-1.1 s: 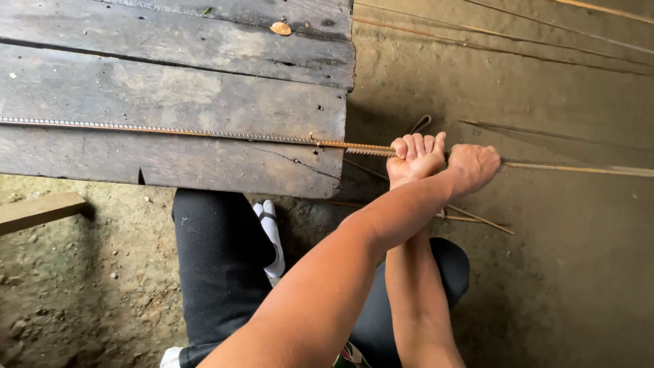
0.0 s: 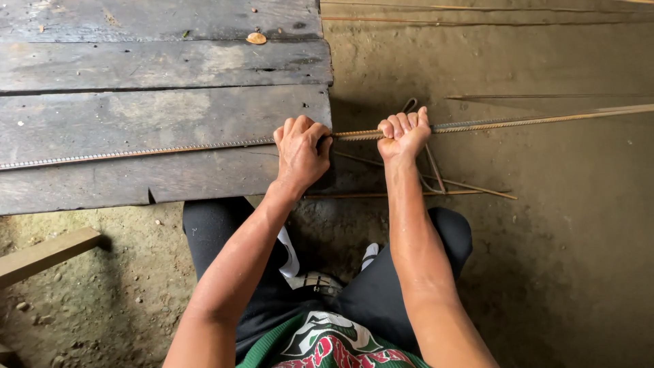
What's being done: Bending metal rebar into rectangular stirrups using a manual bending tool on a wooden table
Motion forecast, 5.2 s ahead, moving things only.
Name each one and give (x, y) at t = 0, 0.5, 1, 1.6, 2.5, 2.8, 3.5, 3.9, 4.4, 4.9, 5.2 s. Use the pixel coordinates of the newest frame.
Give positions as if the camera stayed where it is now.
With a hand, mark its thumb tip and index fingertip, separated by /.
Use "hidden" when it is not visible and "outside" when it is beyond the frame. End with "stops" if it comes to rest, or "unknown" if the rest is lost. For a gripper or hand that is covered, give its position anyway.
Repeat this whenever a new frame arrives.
long ribbed rebar rod: (347, 134) (351, 134) (357, 134) (361, 134) (360, 133) (366, 133) (366, 132) (361, 131) (360, 135) (365, 140) (360, 137)
short rebar bending lever: (450, 129) (457, 132) (452, 132) (447, 131) (419, 144) (431, 182) (440, 204) (445, 214) stops
metal-frame hacksaw: (431, 164) (431, 164) (431, 164) (431, 164) (431, 164) (431, 164) (431, 164) (431, 164) (431, 164) (431, 164) (440, 134)
left hand: (331, 143)/(325, 139) (338, 143)/(336, 138) (340, 145)/(336, 136) (343, 140)/(336, 139) (338, 137)/(332, 139) (336, 143)/(331, 138) (329, 141)/(327, 136) (327, 135)/(325, 134) (319, 141)/(319, 136) (322, 140)/(320, 135) (321, 133)/(321, 132)
right hand: (425, 106)/(414, 128) (434, 107)/(425, 130) (435, 107)/(425, 129) (438, 106)/(423, 131) (443, 117)/(421, 122) (431, 153)/(415, 147) (370, 194)/(371, 205) (325, 322)/(326, 345) (350, 235)/(341, 237) (436, 195)/(426, 194) (450, 182)/(445, 183)

